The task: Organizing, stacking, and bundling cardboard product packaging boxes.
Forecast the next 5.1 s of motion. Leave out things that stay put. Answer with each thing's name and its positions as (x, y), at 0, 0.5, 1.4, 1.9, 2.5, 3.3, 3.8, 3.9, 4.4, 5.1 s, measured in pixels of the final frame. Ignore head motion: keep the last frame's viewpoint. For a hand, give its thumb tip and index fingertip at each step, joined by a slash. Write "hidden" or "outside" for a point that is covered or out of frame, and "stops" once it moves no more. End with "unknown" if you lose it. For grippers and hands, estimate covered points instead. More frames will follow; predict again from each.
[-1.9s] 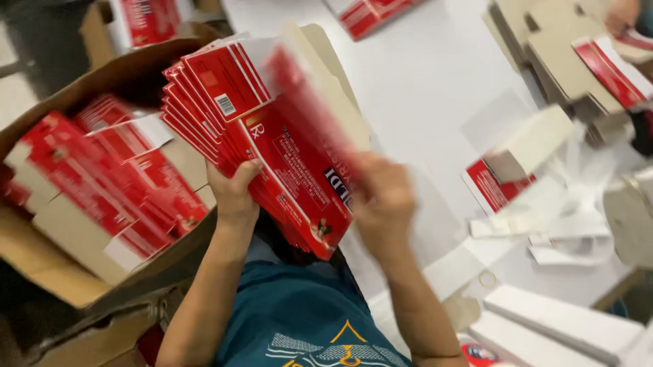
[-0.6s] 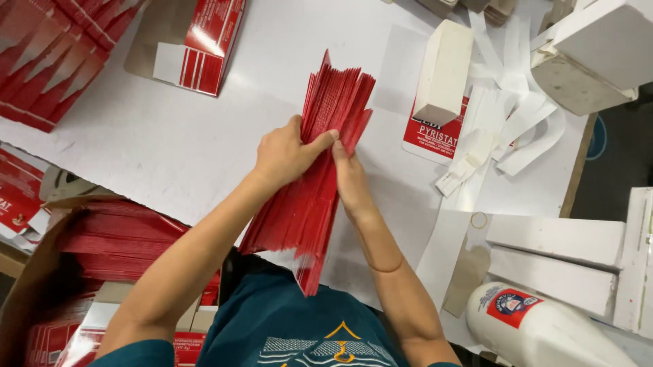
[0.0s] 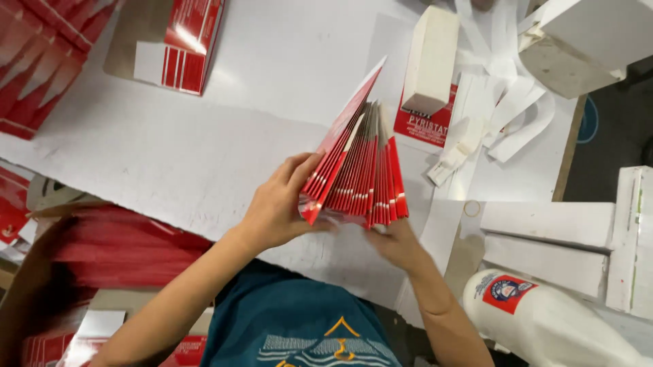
stack of flat red cartons: (357, 168) (350, 166) (371, 192) (367, 192) (373, 183) (291, 130) (328, 156) (329, 157) (326, 162) (369, 150)
left hand: (334, 230)/(320, 152) (334, 160)/(312, 125) (155, 115)/(139, 72) (290, 193)/(296, 176) (378, 235)/(321, 193) (265, 196)/(255, 154) (283, 228)/(280, 138) (261, 217)/(278, 144) (263, 211)/(262, 166) (439, 198)/(380, 114)
right hand: (366, 233)/(362, 207) (360, 150)/(397, 98) (400, 181)/(406, 163) (397, 176)/(410, 150) (407, 154)/(429, 113) (342, 154)/(357, 127) (417, 164)/(390, 156) (394, 163)/(388, 159) (394, 160)/(384, 164) (393, 140)/(386, 156)

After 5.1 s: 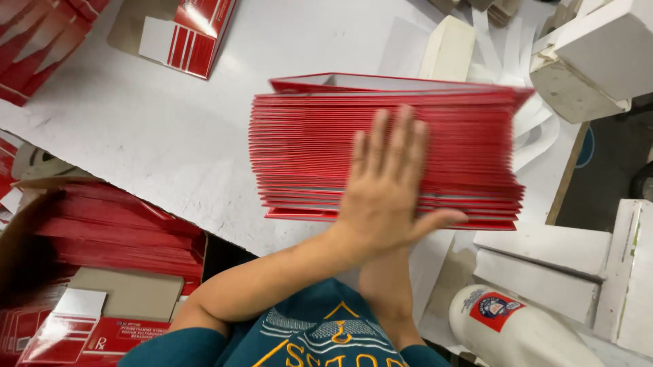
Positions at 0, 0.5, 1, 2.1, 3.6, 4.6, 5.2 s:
stack of flat red cartons: (386, 153) (403, 160) (421, 195) (400, 199) (449, 217) (443, 214) (449, 220)
single flat red carton: hidden hidden hidden hidden hidden (294, 117) (331, 132)
left hand: (457, 210)/(405, 120) (460, 246)/(480, 182) (457, 281)/(486, 213) (385, 238)/(355, 178) (417, 214)/(449, 158) (238, 85)/(253, 68) (457, 232)/(427, 193)
right hand: (407, 144)/(399, 160) (402, 157)/(396, 171) (400, 123)/(398, 139) (480, 171)/(479, 161) (445, 219)/(467, 168) (457, 222)/(462, 180) (466, 218)/(476, 173)

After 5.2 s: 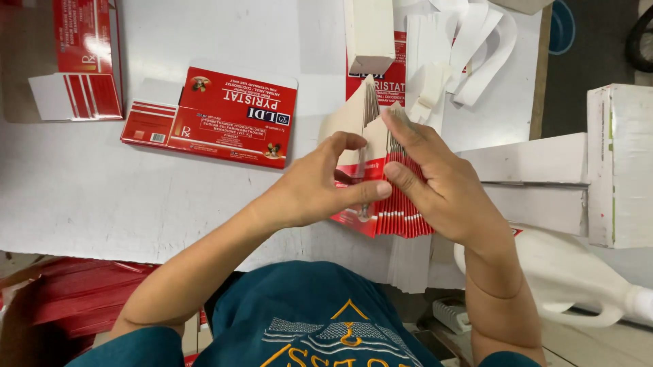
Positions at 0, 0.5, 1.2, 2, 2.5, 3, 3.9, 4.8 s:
batch of red Pyristat cartons: hidden hidden hidden hidden (303, 162) (217, 74) (227, 117) (227, 117)
left hand: (383, 185)/(359, 149) (377, 195)/(352, 125) (374, 187)/(377, 143) (385, 210)/(374, 151) (329, 200)/(321, 180) (184, 60)/(206, 16) (391, 198)/(371, 139) (391, 200)/(383, 147)
right hand: (389, 166)/(387, 112) (388, 168)/(388, 111) (376, 173)/(383, 107) (379, 176)/(395, 102) (388, 184)/(395, 166) (402, 189)/(400, 172) (389, 166)/(397, 105) (397, 167)/(404, 109)

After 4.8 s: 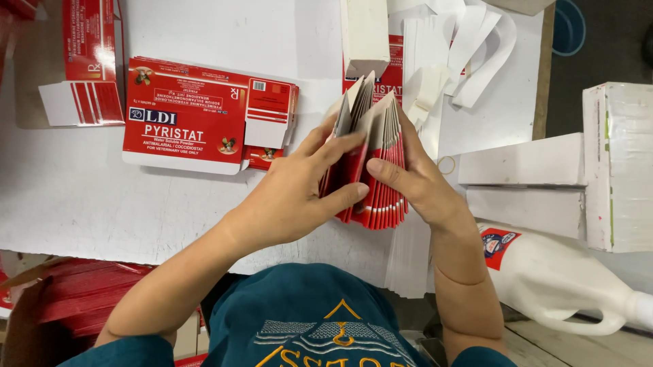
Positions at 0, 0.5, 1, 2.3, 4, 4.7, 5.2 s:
stack of flat red cartons: (367, 163) (367, 162) (369, 159) (370, 169) (315, 166) (386, 212) (399, 215)
batch of red Pyristat cartons: hidden hidden hidden hidden hidden (324, 192) (370, 217)
left hand: (366, 194)/(361, 142) (373, 194)/(359, 142) (382, 199)/(369, 144) (104, 106)/(85, 66) outside (302, 251)/(275, 228) (388, 285)/(368, 194)
right hand: (374, 162)/(386, 104) (373, 159)/(379, 103) (374, 154)/(381, 102) (406, 168)/(404, 121) (338, 143)/(315, 100) (398, 188)/(391, 136) (432, 225)/(431, 144)

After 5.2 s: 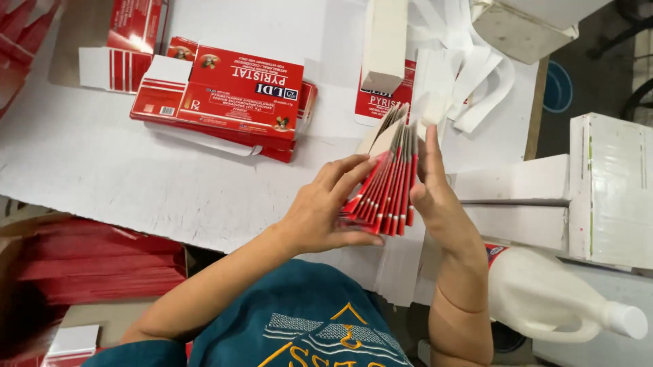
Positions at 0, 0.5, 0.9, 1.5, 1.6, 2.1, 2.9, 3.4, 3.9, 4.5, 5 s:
stack of flat red cartons: (396, 183) (397, 187) (398, 193) (403, 191) (404, 191) (403, 190) (400, 191) (423, 198) (425, 214) (422, 163) (392, 173)
batch of red Pyristat cartons: (369, 183) (374, 181) (374, 182) (379, 171) (378, 170) (378, 169) (360, 177) (275, 110) (215, 115) (220, 95) (220, 95)
left hand: (378, 250)/(371, 158) (399, 200)/(383, 163) (385, 192)/(391, 143) (392, 194)/(405, 169) (408, 209)/(400, 176) (390, 199)/(405, 164) (385, 234)/(342, 179) (240, 129)/(242, 87) (245, 105)/(258, 71) (86, 256)/(42, 272) (116, 242)/(75, 281)
right hand: (425, 188)/(429, 129) (406, 179)/(413, 136) (406, 190)/(404, 153) (405, 187)/(399, 157) (406, 187)/(398, 158) (413, 187)/(399, 157) (386, 209)/(405, 144) (453, 225)/(456, 177) (477, 250)/(482, 210) (469, 225)/(475, 207) (440, 215)/(453, 186)

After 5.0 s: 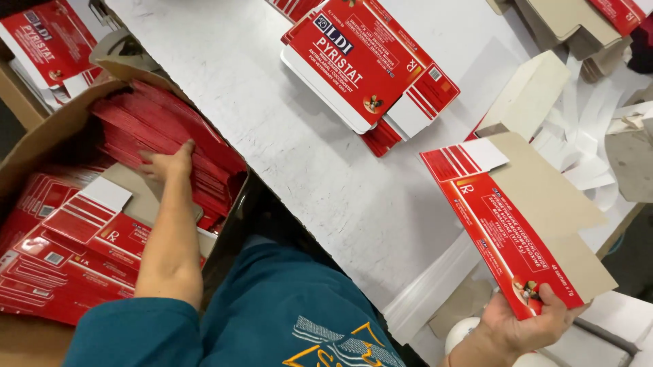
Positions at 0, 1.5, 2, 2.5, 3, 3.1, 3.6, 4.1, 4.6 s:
stack of flat red cartons: (515, 224) (499, 250) (514, 282) (569, 284) (624, 306) (601, 305) (609, 245) (367, 143) (365, 151)
bunch of flat red cartons: (117, 219) (118, 174) (287, 129) (392, 157) (358, 113) (344, 102) (350, 121) (454, 191) (559, 247)
left hand: (193, 141)/(140, 155) (100, 228)/(51, 219) (285, 212)/(286, 173) (370, 166)/(383, 150) (359, 163)/(369, 147) (360, 169)/(360, 146) (355, 161)/(355, 145) (355, 174)/(359, 150) (333, 162)/(348, 148)
right hand: (555, 290)/(576, 270) (558, 307)/(578, 262) (569, 343)/(589, 300) (570, 356)/(626, 341) outside outside (635, 363)/outside (473, 244)/(531, 233) (649, 307)/outside

